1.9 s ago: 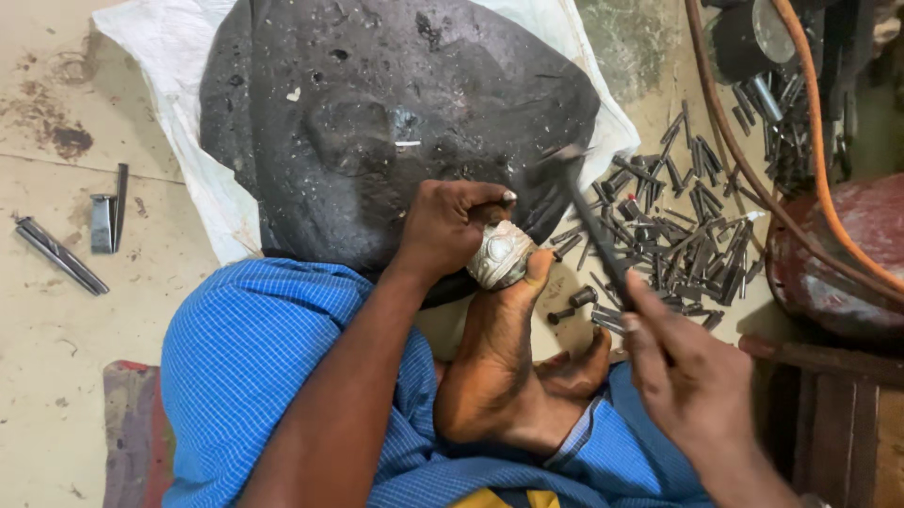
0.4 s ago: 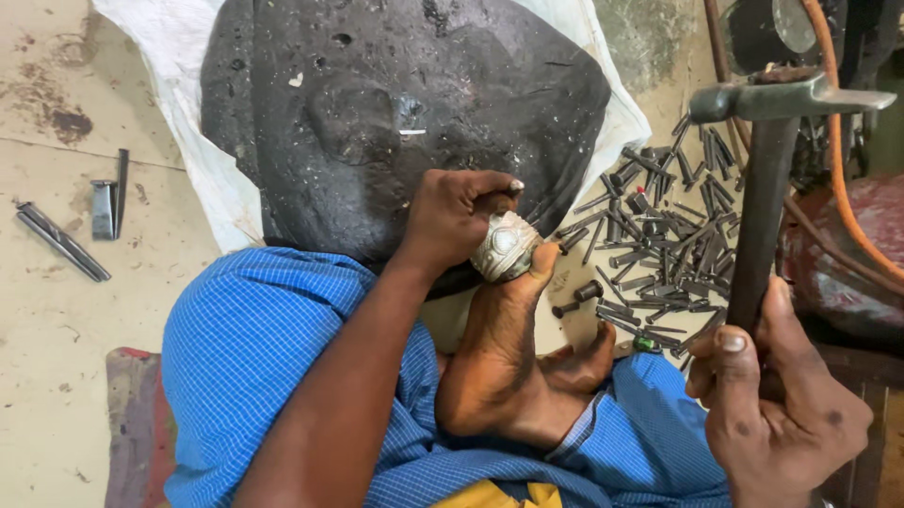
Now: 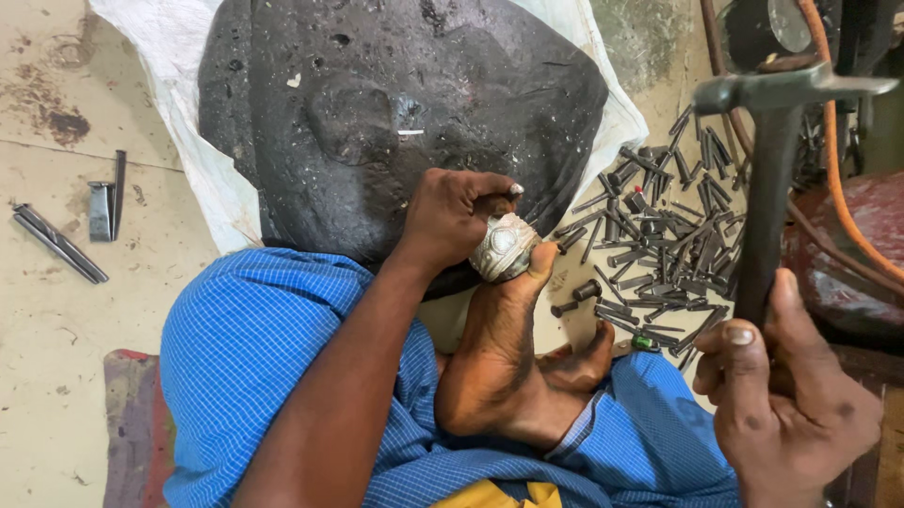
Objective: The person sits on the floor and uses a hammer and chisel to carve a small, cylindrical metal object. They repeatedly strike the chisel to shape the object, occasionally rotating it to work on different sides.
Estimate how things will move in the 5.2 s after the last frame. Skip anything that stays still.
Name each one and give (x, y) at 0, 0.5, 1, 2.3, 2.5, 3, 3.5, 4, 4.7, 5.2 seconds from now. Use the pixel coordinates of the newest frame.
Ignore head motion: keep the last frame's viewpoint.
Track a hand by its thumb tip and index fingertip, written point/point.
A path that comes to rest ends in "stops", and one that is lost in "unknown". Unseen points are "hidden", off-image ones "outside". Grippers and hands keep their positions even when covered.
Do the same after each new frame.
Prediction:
metal hammer with dark handle: (770, 183) (655, 205) (642, 219) (701, 289) (689, 287) (696, 273) (682, 259) (680, 241) (575, 234) (593, 236)
small steel chisel: (513, 195) (515, 197) (511, 194) (480, 150) (473, 144) (503, 196) (504, 191) (508, 192) stops
left hand: (510, 202)/(517, 186) (508, 206)/(514, 187) (508, 202)/(514, 184) (488, 153)/(480, 161) (482, 148)/(477, 151) (505, 206)/(508, 194) (502, 199)/(510, 187) (507, 201)/(515, 189) (505, 202)/(511, 186) (495, 207)/(511, 185)
right hand: (744, 329)/(778, 277) (658, 321)/(677, 275) (665, 326)/(685, 277) (685, 390)/(708, 352) (679, 390)/(702, 352) (688, 381)/(709, 341) (684, 376)/(704, 327) (682, 361)/(707, 311) (626, 333)/(634, 285) (623, 337)/(632, 292)

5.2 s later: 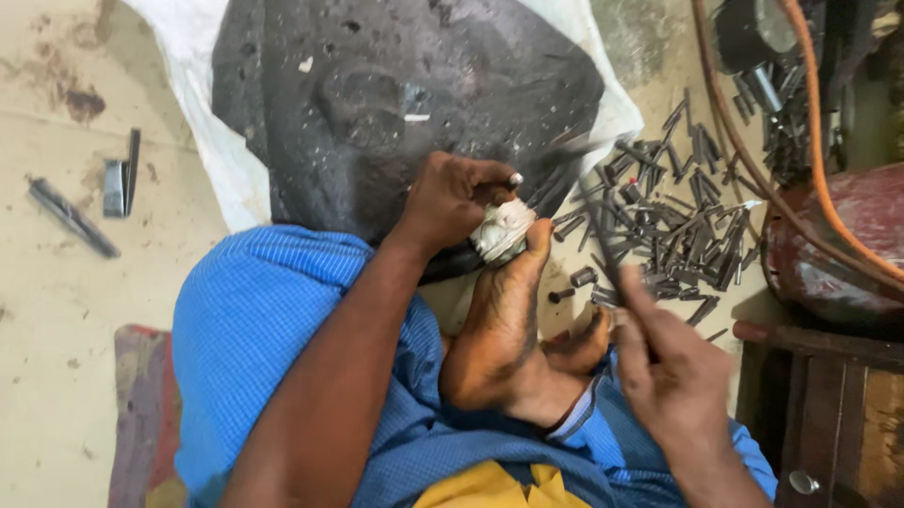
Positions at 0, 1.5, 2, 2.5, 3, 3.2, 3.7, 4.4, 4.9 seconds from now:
metal hammer with dark handle: (593, 219) (658, 198) (753, 170) (580, 221) (615, 207) (627, 206) (647, 203) (672, 191) (756, 174)
right hand: (621, 317)/(630, 272) (670, 308)/(695, 259) (708, 307)/(736, 262) (623, 311)/(636, 268) (628, 312)/(639, 265) (642, 309)/(660, 263) (658, 312)/(683, 262) (674, 308)/(697, 260) (723, 310)/(748, 266)

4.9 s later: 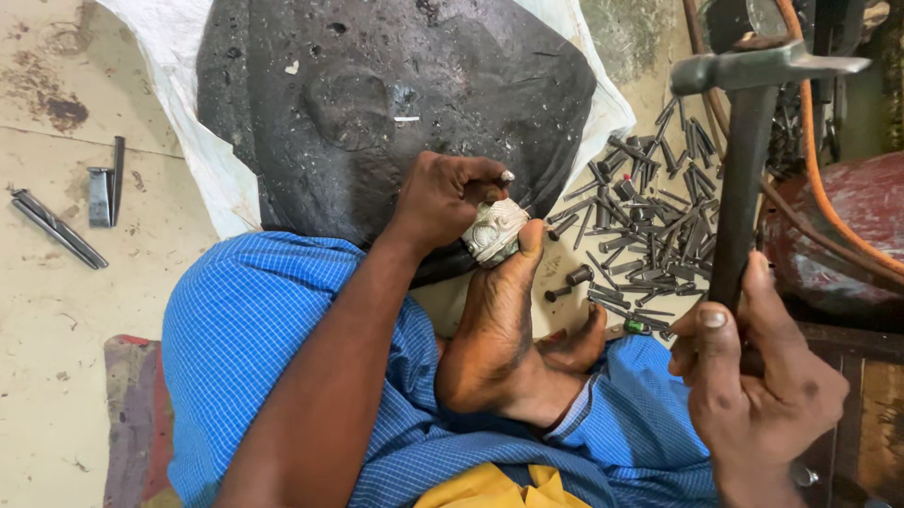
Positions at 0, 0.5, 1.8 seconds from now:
metal hammer with dark handle: (743, 169) (588, 217) (670, 263)
left hand: (501, 192)/(508, 178) (491, 178)/(498, 162) (497, 190)/(502, 176)
right hand: (713, 306)/(737, 261) (625, 309)/(635, 263) (669, 362)/(688, 323)

